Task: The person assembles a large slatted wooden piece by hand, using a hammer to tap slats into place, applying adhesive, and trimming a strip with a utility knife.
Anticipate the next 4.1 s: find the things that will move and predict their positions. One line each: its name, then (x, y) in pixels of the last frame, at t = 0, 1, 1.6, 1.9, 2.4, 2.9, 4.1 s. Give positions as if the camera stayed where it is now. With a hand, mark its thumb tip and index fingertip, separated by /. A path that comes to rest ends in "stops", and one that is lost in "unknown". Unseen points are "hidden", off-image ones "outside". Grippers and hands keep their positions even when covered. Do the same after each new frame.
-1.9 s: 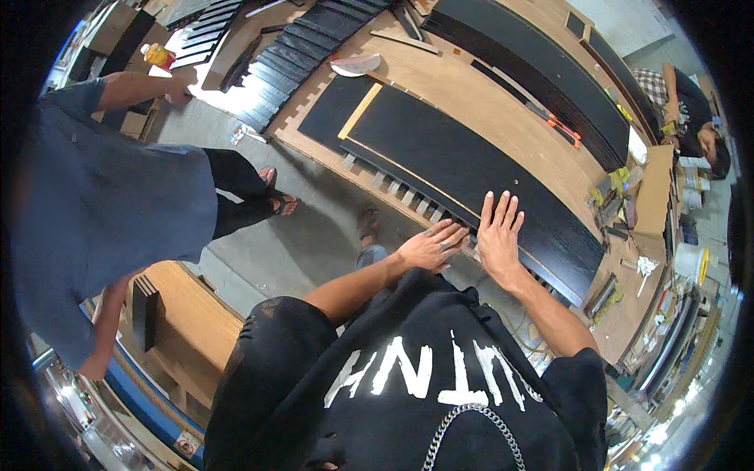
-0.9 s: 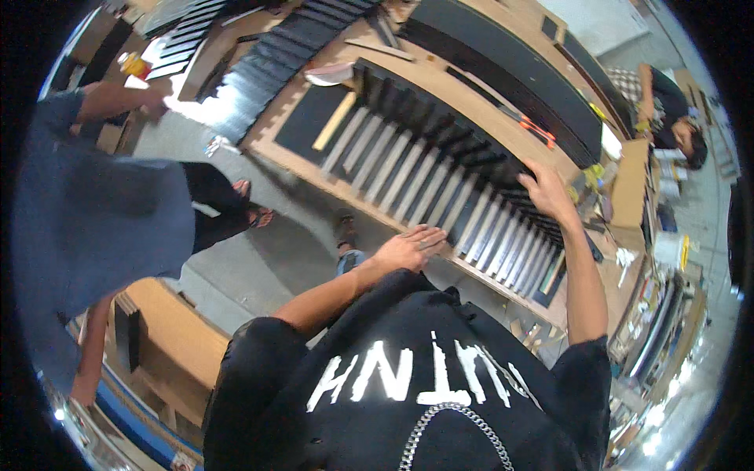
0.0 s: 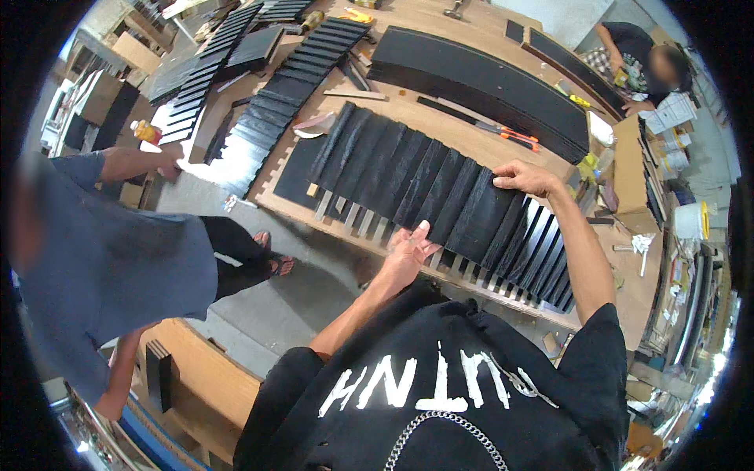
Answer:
black slatted wooden panel: (448, 198) (423, 221) (431, 236) (435, 239) (437, 235) (437, 243) (418, 220)
claw hammer with black handle: (583, 243) (583, 243) hidden hidden hidden hidden (398, 158)
left hand: (422, 225)/(426, 229) (331, 226)/(314, 212) (324, 230)/(313, 225) (325, 233)/(315, 223) (324, 235)/(316, 224) (326, 218)/(319, 209) (359, 191)/(349, 185)
right hand: (493, 183)/(486, 187) (542, 270)/(557, 261) (572, 287)/(578, 296) (571, 288)/(571, 301) (570, 288)/(573, 297) (560, 294)/(568, 301) (409, 175)/(412, 168)

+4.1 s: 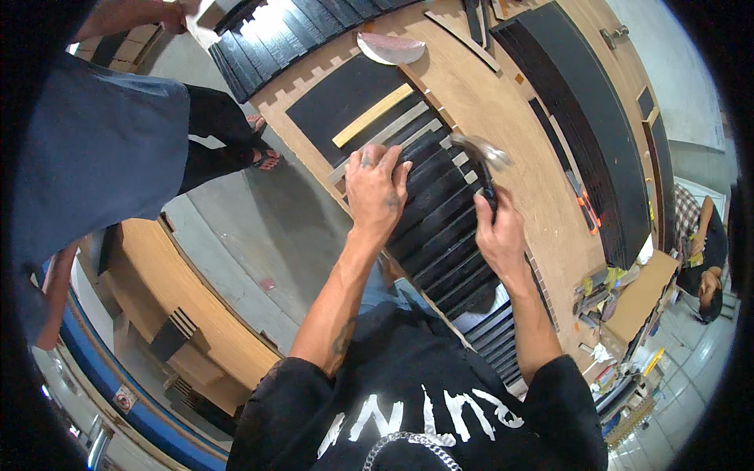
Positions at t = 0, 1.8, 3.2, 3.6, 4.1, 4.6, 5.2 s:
black slatted wooden panel: (454, 247) (446, 272) (454, 280) (457, 265) (461, 266) (480, 278) (500, 309)
claw hammer with black handle: (484, 171) (400, 204) (415, 213) (515, 239) (557, 361) (556, 354) (556, 354)
left hand: (406, 166)/(398, 150) (370, 209)/(366, 189) (386, 221)/(360, 188) (378, 210)/(357, 177) (353, 190)/(346, 155) (394, 183)/(381, 144) (479, 318)/(501, 293)
right hand: (479, 195)/(486, 184) (420, 224)/(428, 215) (417, 227)/(426, 223) (506, 251)/(514, 249) (537, 357)/(542, 359) (511, 354)/(514, 354) (501, 367)/(507, 365)

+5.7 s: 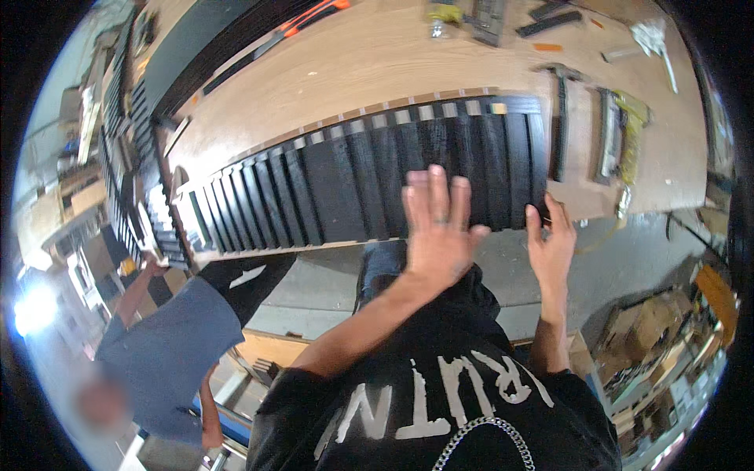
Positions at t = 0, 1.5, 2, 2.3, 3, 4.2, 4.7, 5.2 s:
black slatted wooden panel: (353, 188) (346, 183) (344, 186) (344, 190) (349, 190) (295, 196) stops
left hand: (476, 232)/(454, 182) (338, 242)/(334, 207) (475, 205)/(482, 166) (411, 213)/(406, 174) (391, 242)/(368, 204) unknown
right hand: (529, 207)/(541, 193) (553, 201)/(543, 194) (531, 141)/(542, 125) (527, 142)/(541, 113) (521, 176)/(537, 148) (388, 160)/(382, 130) (295, 203)/(315, 174) (275, 234)/(273, 207)

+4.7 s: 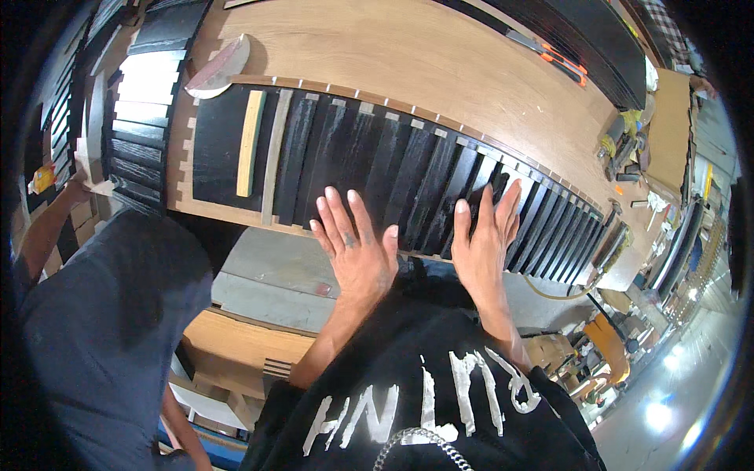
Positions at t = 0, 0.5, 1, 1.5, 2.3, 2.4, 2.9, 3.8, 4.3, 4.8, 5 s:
black slatted wooden panel: (454, 194) (454, 194) (454, 194) (454, 194) (471, 186) (460, 187) (462, 187) (465, 196) (472, 209) (478, 218) (489, 214)
left hand: (391, 227)/(350, 193) (382, 241)/(362, 204) (386, 274)/(380, 257) (323, 260)/(321, 251) (397, 234)/(394, 229) (403, 239)/(396, 238) (392, 226)/(399, 203) (302, 230)/(297, 214) (285, 230)/(285, 221) (261, 227)/(244, 212) (245, 193)/(238, 186)
right hand: (462, 206)/(488, 188) (405, 225)/(419, 191) (515, 219)/(522, 202) (555, 222)/(567, 205) (577, 257)/(578, 252) (578, 250)/(579, 246) (581, 254)/(583, 250) (581, 253)/(580, 249) (581, 256)/(579, 253) (605, 259)/(599, 258) (621, 252)/(612, 256)

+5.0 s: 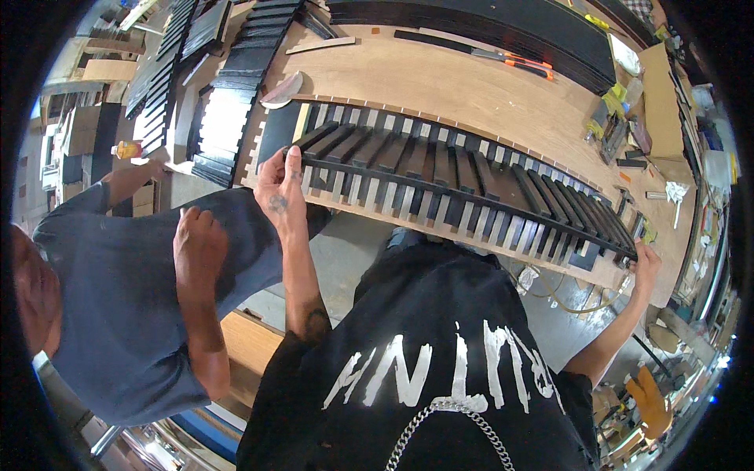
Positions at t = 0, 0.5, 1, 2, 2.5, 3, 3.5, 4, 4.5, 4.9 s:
black slatted wooden panel: (465, 177) (485, 143) (487, 196) (485, 155) (485, 206) (460, 209) (446, 199) (455, 184) (459, 174) (460, 172)
left hand: (292, 151)/(289, 153) (304, 105)/(293, 93) (303, 85)/(295, 84) (312, 86)/(294, 68) (291, 160)/(293, 158) (285, 196)/(283, 163) (257, 193)/(265, 180) (425, 259)/(426, 241) (512, 239)/(525, 207) (451, 217)/(451, 182)
right hand: (638, 238)/(632, 248) (636, 216)/(637, 211) (631, 248)/(632, 239) (664, 254)/(663, 244) (629, 239)/(619, 238) (631, 234)/(628, 224) (579, 245)/(575, 229) (583, 236)/(578, 226) (583, 233)/(580, 220) (604, 236)/(613, 213)

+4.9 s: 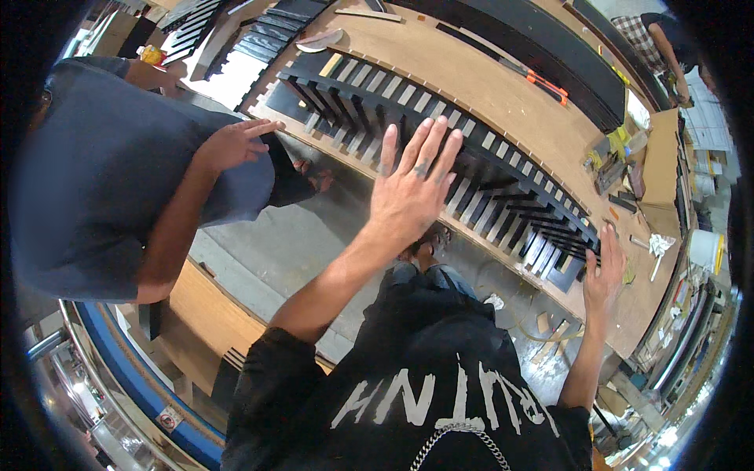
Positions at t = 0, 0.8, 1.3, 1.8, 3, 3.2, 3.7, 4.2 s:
black slatted wooden panel: (462, 157) (455, 159) (443, 196) (453, 172) (468, 172) (455, 171) (482, 180) (505, 197)
left hand: (449, 180)/(460, 138) (344, 113)/(331, 79) (310, 126)/(311, 136) (291, 109)/(296, 101) (339, 119)/(333, 97) (363, 146)/(361, 130) (503, 234)/(507, 180) (546, 270)/(572, 234)
right hand: (591, 250)/(603, 228) (603, 271)/(612, 254) (587, 288)/(578, 280) (594, 284)/(599, 274) (616, 279)/(613, 262) (616, 279)/(613, 263) (610, 271)/(611, 260) (603, 265)/(610, 257)

